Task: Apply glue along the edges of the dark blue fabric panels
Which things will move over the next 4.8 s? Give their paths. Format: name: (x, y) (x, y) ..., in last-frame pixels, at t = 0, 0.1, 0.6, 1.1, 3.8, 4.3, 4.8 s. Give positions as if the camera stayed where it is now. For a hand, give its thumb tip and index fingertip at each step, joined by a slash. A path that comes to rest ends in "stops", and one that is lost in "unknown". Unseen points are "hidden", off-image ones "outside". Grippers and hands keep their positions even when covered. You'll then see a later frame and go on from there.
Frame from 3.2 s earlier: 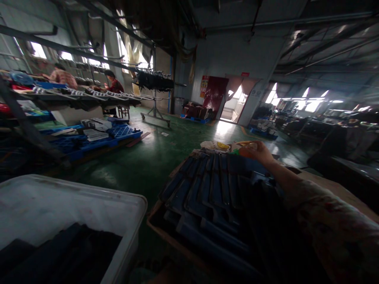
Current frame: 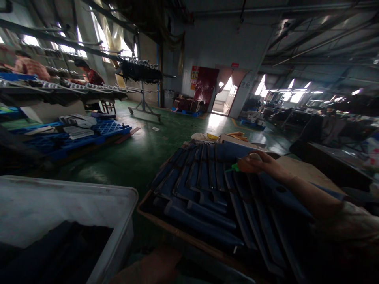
amber glue bottle with green nozzle: (249, 164) (249, 167) (253, 171) (259, 179) (268, 185) (259, 176) (251, 160)
right hand: (246, 158)/(247, 156) (247, 162)/(247, 159) (249, 164)/(247, 162) (254, 171)/(249, 168) (268, 185)/(264, 172) (259, 176)/(257, 165) (249, 160)/(251, 152)

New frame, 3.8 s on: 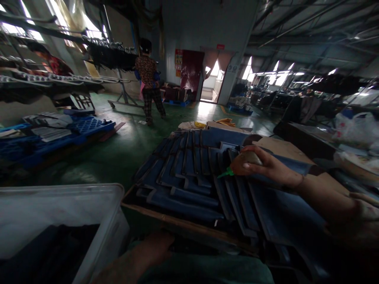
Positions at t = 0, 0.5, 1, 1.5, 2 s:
amber glue bottle with green nozzle: (244, 163) (237, 156) (231, 143) (233, 149) (232, 150)
right hand: (243, 164)/(241, 152) (237, 157)/(236, 147) (229, 143)/(232, 135) (230, 145)/(232, 140) (230, 146)/(230, 142)

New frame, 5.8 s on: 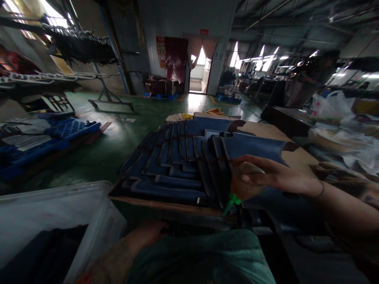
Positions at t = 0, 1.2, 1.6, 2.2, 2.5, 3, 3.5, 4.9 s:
amber glue bottle with green nozzle: (246, 181) hidden hidden hidden (273, 176) (262, 178) (258, 172) (241, 147)
left hand: (163, 237)/(169, 227) (270, 221)/(272, 209) (268, 222)/(266, 211) (273, 252)/(277, 263) (273, 256)/(275, 253) (246, 268)/(250, 262) (171, 237)/(174, 235) (153, 234)/(157, 233)

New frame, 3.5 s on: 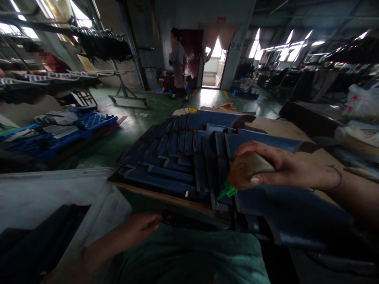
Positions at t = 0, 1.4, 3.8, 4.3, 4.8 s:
amber glue bottle with green nozzle: (248, 170) (236, 142) (239, 131) (239, 132) (245, 142)
left hand: (159, 226)/(164, 224) (145, 221)/(151, 221) (141, 223)/(147, 220) unknown
right hand: (251, 181)/(239, 157) (233, 143)/(231, 129) (233, 123)/(233, 125) (233, 126)/(234, 126) (239, 135)/(238, 134)

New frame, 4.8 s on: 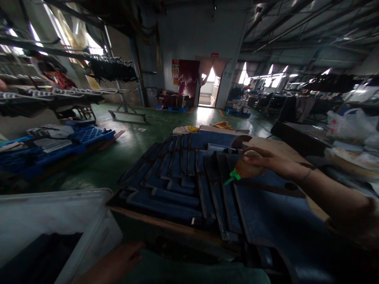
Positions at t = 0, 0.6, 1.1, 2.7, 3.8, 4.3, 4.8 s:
amber glue bottle with green nozzle: (249, 165) (254, 184) (261, 198) (251, 163) (243, 143) (249, 145) (257, 160)
right hand: (243, 159)/(241, 156) (251, 181)/(245, 174) (260, 196)/(248, 180) (251, 164)/(248, 151) (240, 139)/(241, 136) (245, 139)/(248, 139) (253, 151)/(250, 149)

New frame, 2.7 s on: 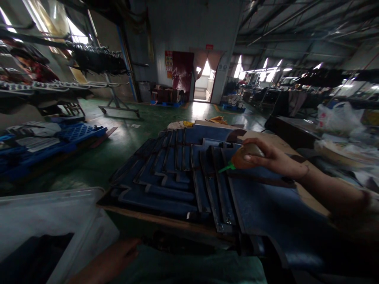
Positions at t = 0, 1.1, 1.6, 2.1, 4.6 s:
amber glue bottle with green nozzle: (246, 156) (238, 137) (244, 139) (251, 154) (282, 188)
right hand: (246, 157)/(242, 145) (235, 133)/(236, 130) (240, 132)/(243, 133) (248, 145)/(245, 143) (283, 192)/(273, 172)

